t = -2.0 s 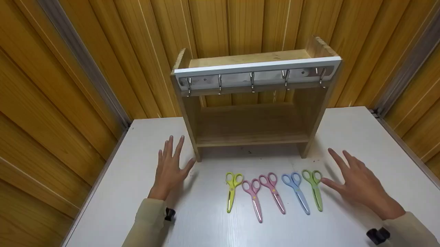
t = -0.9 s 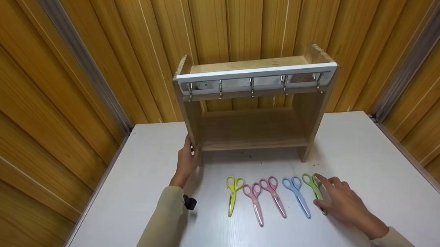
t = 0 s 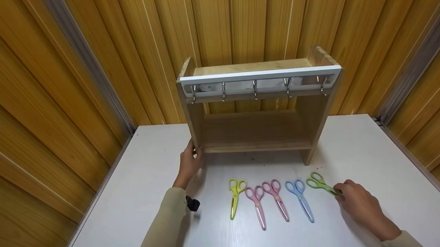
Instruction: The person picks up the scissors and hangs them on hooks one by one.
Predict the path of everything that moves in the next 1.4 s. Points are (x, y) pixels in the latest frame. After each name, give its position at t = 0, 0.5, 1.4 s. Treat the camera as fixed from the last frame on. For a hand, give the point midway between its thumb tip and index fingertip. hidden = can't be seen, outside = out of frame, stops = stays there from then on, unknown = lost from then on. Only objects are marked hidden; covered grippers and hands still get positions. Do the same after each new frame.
green scissors: (324, 186) (326, 186) (326, 154)
right hand: (340, 198) (341, 196) (344, 163)

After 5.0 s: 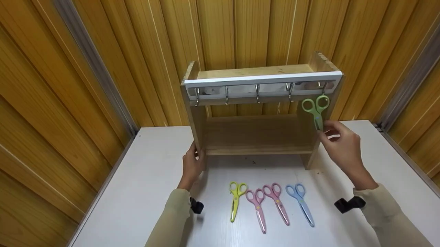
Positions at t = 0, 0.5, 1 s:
right hand: (324, 130) (324, 131) (329, 143)

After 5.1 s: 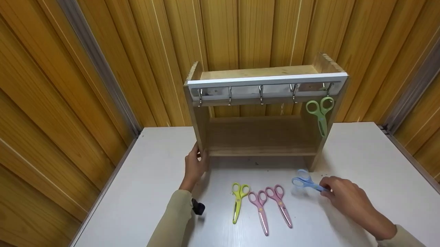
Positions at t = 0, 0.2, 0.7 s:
blue scissors: (309, 184) (310, 173) (306, 147)
right hand: (325, 195) (325, 185) (320, 158)

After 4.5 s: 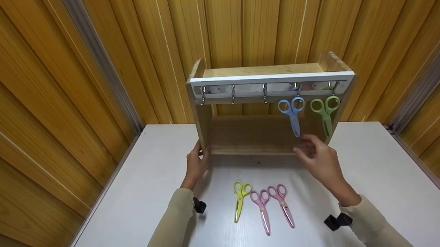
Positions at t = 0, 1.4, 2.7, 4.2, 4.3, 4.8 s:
pink scissors: (283, 203) (284, 202) (286, 195) (288, 184) (287, 179) (280, 157)
right hand: (300, 147) (290, 202) (296, 203) (297, 192) (297, 188) (290, 166)

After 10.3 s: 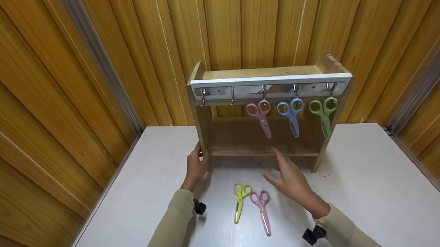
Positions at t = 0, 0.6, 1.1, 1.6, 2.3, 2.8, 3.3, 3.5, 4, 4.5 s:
pink scissors: (263, 210) (263, 210) (262, 210) (267, 207) (271, 201) (275, 199) (275, 200) (275, 200) (273, 195) (261, 173)
right hand: (271, 163) (264, 195) (265, 209) (269, 212) (283, 208) (288, 206) (288, 207) (288, 207) (286, 201) (274, 179)

